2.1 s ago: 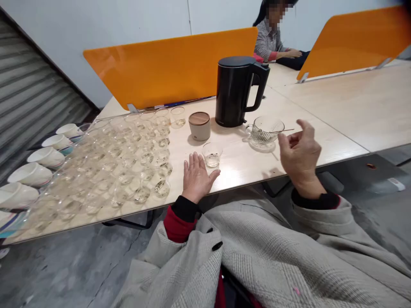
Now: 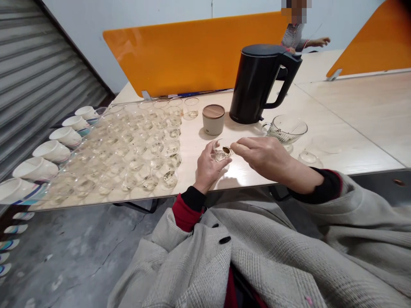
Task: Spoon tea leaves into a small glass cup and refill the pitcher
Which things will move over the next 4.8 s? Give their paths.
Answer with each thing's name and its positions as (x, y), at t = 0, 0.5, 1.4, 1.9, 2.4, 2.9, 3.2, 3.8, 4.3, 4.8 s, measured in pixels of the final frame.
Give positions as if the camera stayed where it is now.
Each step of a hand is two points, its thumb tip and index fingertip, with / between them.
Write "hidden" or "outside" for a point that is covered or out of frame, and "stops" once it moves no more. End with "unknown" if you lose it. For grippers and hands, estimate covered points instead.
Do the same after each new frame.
long gold spoon: (231, 150) (230, 153) (238, 149) (257, 136) (296, 125) (293, 133) stops
left hand: (231, 159)/(221, 142) (232, 160)/(221, 143) (230, 159)/(219, 143) (220, 166)/(211, 145) (216, 165)/(213, 147) (214, 165)/(213, 147) (222, 170)/(212, 147) (226, 168)/(210, 153) stops
right hand: (244, 147)/(235, 153) (250, 146)/(236, 151) (253, 147)/(238, 150) (284, 137)/(276, 135) (310, 122)/(303, 125) (272, 144)/(285, 120) (226, 167)/(233, 142) (225, 169)/(232, 147) stops

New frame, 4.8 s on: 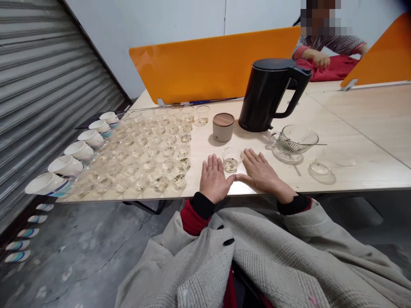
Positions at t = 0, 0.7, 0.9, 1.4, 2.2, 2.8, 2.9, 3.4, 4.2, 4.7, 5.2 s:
small clear cup: (231, 160) (231, 160) (231, 160) (231, 160) (207, 110) (203, 120) stops
left hand: (234, 175)/(218, 159) (234, 174)/(219, 159) (235, 174)/(219, 159) (235, 175)/(219, 158) (238, 176)/(222, 159) (238, 178)/(225, 161) (238, 177)/(225, 161) (239, 179)/(227, 162) (234, 177)/(225, 161) stops
right hand: (233, 173)/(240, 154) (234, 173)/(240, 154) (233, 174)/(240, 154) (231, 168)/(236, 140) (203, 113)/(208, 105) (203, 128)/(201, 113) (202, 128)/(201, 113) (204, 128)/(201, 110) (334, 133)/(341, 122) (339, 155)/(344, 157) (336, 168)/(331, 173)

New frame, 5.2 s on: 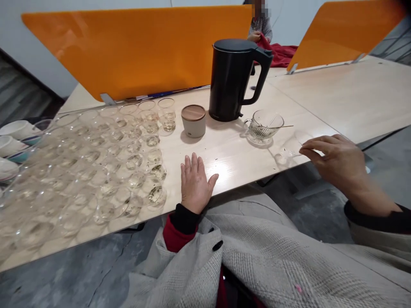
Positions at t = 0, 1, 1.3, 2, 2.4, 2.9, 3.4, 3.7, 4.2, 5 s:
small clear cup: (293, 146) (271, 161) (224, 168) (194, 165) (194, 165) (193, 165) (192, 166) (196, 165) (196, 166) (205, 164)
left hand: (215, 172)/(201, 157) (206, 160)/(207, 154) (232, 180)/(218, 153) (204, 170)/(185, 159) (205, 170)/(185, 159) (204, 170)/(185, 159) (204, 170)/(185, 159) (206, 170)/(187, 159) (206, 170)/(187, 159) (214, 169)/(200, 158)
right hand: (302, 147)/(298, 151) (284, 163)/(279, 167) (236, 168)/(232, 176) (220, 159)/(221, 162) (205, 160)/(210, 154) (279, 156)/(279, 159) (275, 164)/(275, 170) (253, 156)/(251, 160) (213, 161)/(214, 153) (268, 113)/(262, 113)

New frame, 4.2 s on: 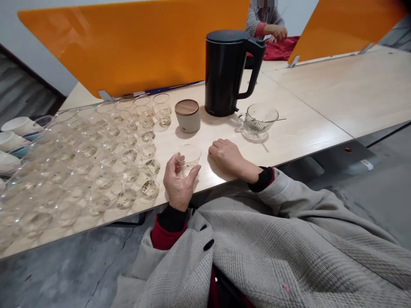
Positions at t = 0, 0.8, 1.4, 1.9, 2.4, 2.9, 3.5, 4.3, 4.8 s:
small clear cup: (189, 161) (199, 159) (202, 158) (205, 157) stops
beige canister with wooden lid: (187, 116) (187, 116) (187, 116) (188, 116) (188, 110) (187, 106) stops
left hand: (198, 165)/(180, 154) (207, 164)/(193, 153) (209, 166)/(194, 152) (210, 166)/(198, 152) stops
right hand: (208, 156)/(209, 148) (262, 107)/(257, 107) (237, 120)/(236, 108) (185, 124)/(187, 90) (184, 115)/(189, 89) (194, 117)/(193, 92) (261, 126)/(266, 117) (267, 123)/(259, 125) (267, 125)/(260, 124)

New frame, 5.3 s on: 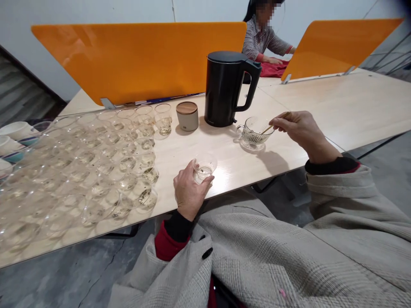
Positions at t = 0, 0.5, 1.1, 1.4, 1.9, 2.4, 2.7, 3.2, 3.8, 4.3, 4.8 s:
long gold spoon: (271, 127) (269, 128) (275, 127) (272, 128) (268, 129) (275, 121) (278, 123) (279, 128) (280, 124) (279, 125) (273, 124)
right hand: (271, 121)/(270, 126) (269, 123)/(268, 126) (269, 125)/(266, 129) (270, 125)/(266, 130) (266, 128)/(262, 131) (285, 117)/(283, 118) (280, 123)/(276, 123) (277, 125)/(274, 130) (288, 121)/(286, 122) (278, 120)/(276, 124) (275, 121)/(275, 123)

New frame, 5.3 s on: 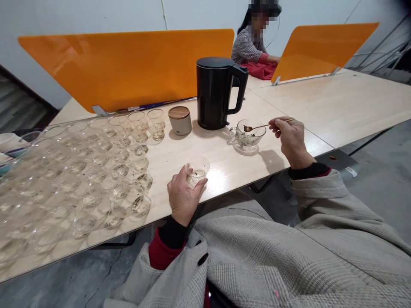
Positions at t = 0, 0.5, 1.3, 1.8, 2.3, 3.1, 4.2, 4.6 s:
long gold spoon: (262, 126) (265, 126) (260, 130) (262, 126) (258, 122) (205, 170) (226, 154) (236, 145)
left hand: (202, 178)/(189, 164) (202, 179)/(189, 165) (202, 178)/(189, 165) (202, 178)/(189, 165) (203, 178)/(189, 164) (206, 179)/(192, 165) (210, 177)/(196, 168) (209, 181)/(186, 154)
right hand: (274, 123)/(270, 123) (273, 123)/(269, 124) (262, 124)/(265, 129) (272, 121)/(274, 123) (275, 113)/(272, 120) (213, 172)/(208, 176) (236, 155)/(230, 156) (247, 146)/(242, 147)

